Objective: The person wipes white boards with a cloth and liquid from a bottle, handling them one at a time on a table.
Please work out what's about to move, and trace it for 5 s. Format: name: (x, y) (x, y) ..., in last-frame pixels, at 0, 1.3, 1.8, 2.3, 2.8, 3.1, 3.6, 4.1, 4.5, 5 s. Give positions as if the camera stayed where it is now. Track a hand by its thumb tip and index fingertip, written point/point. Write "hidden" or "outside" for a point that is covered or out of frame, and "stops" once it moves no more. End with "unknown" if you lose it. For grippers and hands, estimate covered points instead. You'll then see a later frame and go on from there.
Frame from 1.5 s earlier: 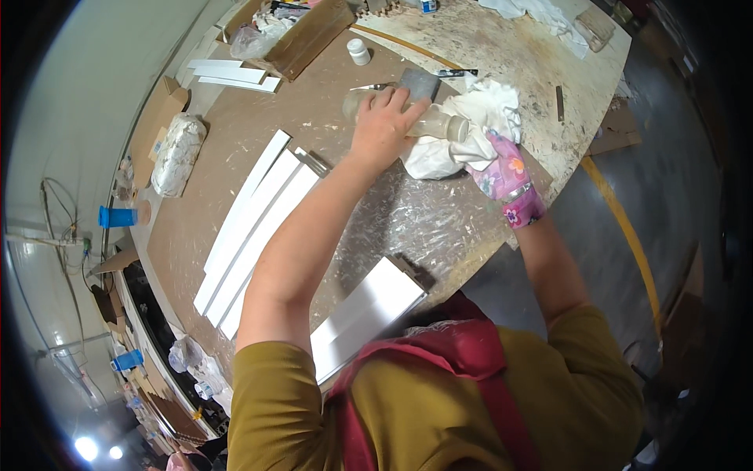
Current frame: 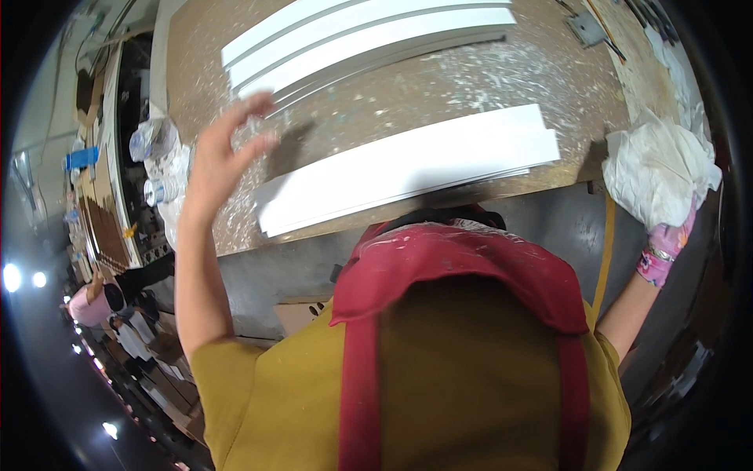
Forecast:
white cloth: (659, 171) (385, 112) (533, 105) (655, 69) (290, 37) outside outside outside (284, 2) (340, 17)
long white board: (359, 15) (359, 15) (359, 15) (359, 15) (359, 15) (375, 4) (338, 22) (362, 9) (352, 27) (350, 37)
left hand: (279, 141)/(266, 90) (352, 209)/(344, 157) (353, 210)/(342, 150) (276, 94)/(237, 46) (260, 84)/(255, 61) (271, 76)/(261, 51) (267, 81)/(259, 53) (261, 76)/(243, 40) (241, 93)/(265, 97) (247, 106)/(272, 105)
right hand: (678, 192)/(681, 170) (402, 170)/(403, 120) (538, 148)/(553, 122) (661, 81)/(660, 70) (272, 63)/(273, 51) (526, 4)/outside outside outside (325, 37)/(310, 1) (362, 36)/(349, 7)

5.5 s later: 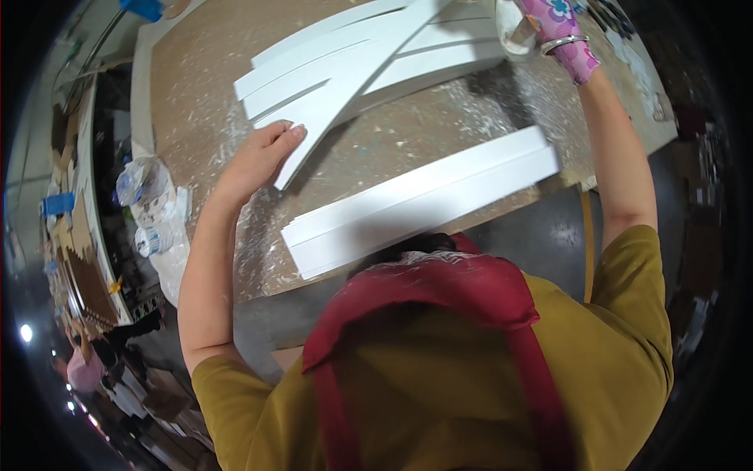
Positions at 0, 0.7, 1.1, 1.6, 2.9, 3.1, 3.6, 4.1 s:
white cloth: (514, 24) (590, 129) (567, 110) outside (558, 101) (584, 61) (579, 88) (596, 95)
long white board: (359, 68) (424, 180) (417, 181) stops
long white board: (394, 49) (394, 49) (394, 49) (394, 49) (475, 77) (508, 75) (549, 83) (537, 73)
left hand: (301, 136)/(303, 152) (325, 215)/(324, 200) (330, 227)/(314, 163) (300, 123)/(274, 82) (372, 105)/(364, 77) (418, 100)/(405, 66) (444, 83)/(434, 53) (445, 77)/(442, 39)
right hand: (527, 6)/outside (599, 139)/(599, 121) (564, 126)/(567, 116) (401, 32)/(402, 20) (580, 96)/(576, 87) (568, 100)/(565, 76) (577, 93)/(583, 86) (593, 94)/(588, 86)

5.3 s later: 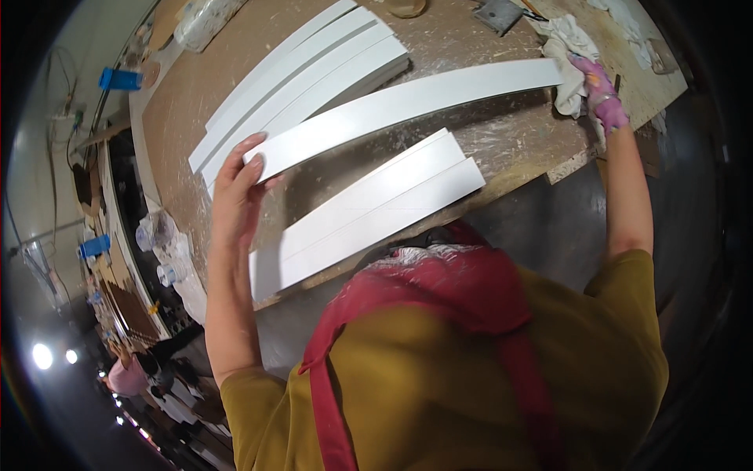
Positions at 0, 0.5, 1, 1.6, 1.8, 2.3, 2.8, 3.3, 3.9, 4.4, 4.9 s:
white cloth: (567, 61) (531, 109) (516, 109) outside (194, 129) (412, 14) (332, 118) (504, 22) (534, 45) (422, 48) (548, 75)
long white board: (406, 100) (347, 205) stops
long white board: (277, 77) (277, 77) (277, 77) (277, 77) (277, 77) (269, 91) (407, 112) (384, 90) (418, 88) (405, 96) (388, 112)
left hand: (260, 155)/(264, 136) (228, 292)/(227, 278) (340, 262)/(324, 221) (222, 183)/(192, 158) (223, 164)/(210, 145) (220, 171)/(208, 155) (297, 164)/(287, 133) (284, 138)/(273, 70) (285, 95)/(289, 100) (279, 112)/(295, 140) (257, 138)/(279, 159)
right hand: (572, 64)/(563, 49) (560, 127)/(536, 103) (535, 128)/(519, 111) (414, 13)/outside (232, 122)/(220, 102) (420, 15)/(429, 14) (367, 115)/(349, 86) (509, 44)/(498, 19) (552, 62)/(547, 39) (436, 70)/(437, 51) (566, 63)/(547, 69)

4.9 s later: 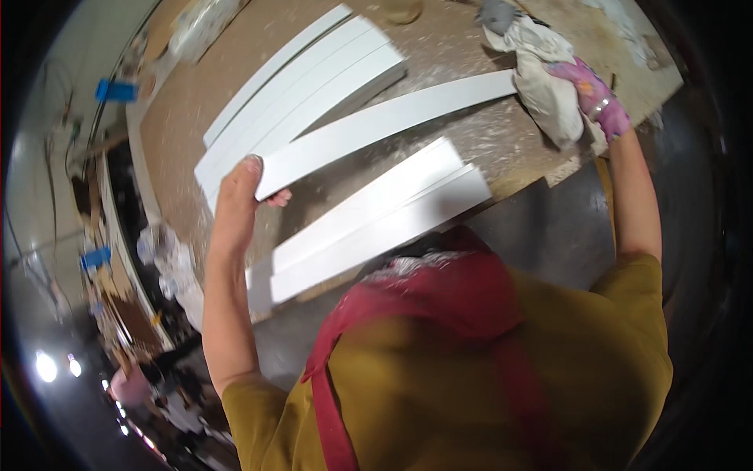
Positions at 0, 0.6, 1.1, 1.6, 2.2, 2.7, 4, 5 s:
white cloth: (541, 77) (511, 94) (531, 122) (507, 49) (469, 84) (368, 58) (507, 54) (553, 167)
long white board: (382, 121) (345, 178) (353, 207) (363, 210) stops
long white board: (300, 118) (300, 118) (300, 118) (300, 118) (306, 148) (382, 108) (391, 100) (341, 243)
left hand: (252, 156)/(276, 175) (211, 259)/(233, 261) (248, 271)/(244, 265) (228, 216)/(214, 200) (228, 217)/(203, 201) (275, 167)/(248, 134) (264, 154)/(283, 169) (222, 288)/(232, 287)
right hand: (559, 63)/(540, 70) (534, 97)/(519, 88) (552, 112)/(539, 98) (536, 54)/(517, 42) (492, 77)/(474, 69) (408, 84)/(403, 56) (513, 71)/(514, 56) (581, 158)/(561, 125)

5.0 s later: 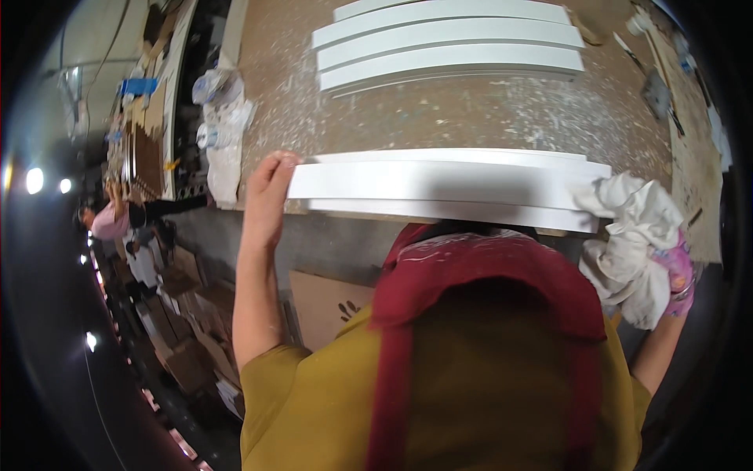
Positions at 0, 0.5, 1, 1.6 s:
white cloth: (632, 241) (663, 221) (669, 185) (561, 158)
long white board: (447, 184) (461, 178) (447, 167) (427, 172)
left hand: (288, 158)/(299, 163) (347, 194)/(330, 147) (381, 222)/(373, 171) (420, 212)/(406, 149)
right hand: (656, 251)/(656, 216) (688, 226)/(685, 205) (684, 203)/(683, 181) (542, 179)/(558, 148)

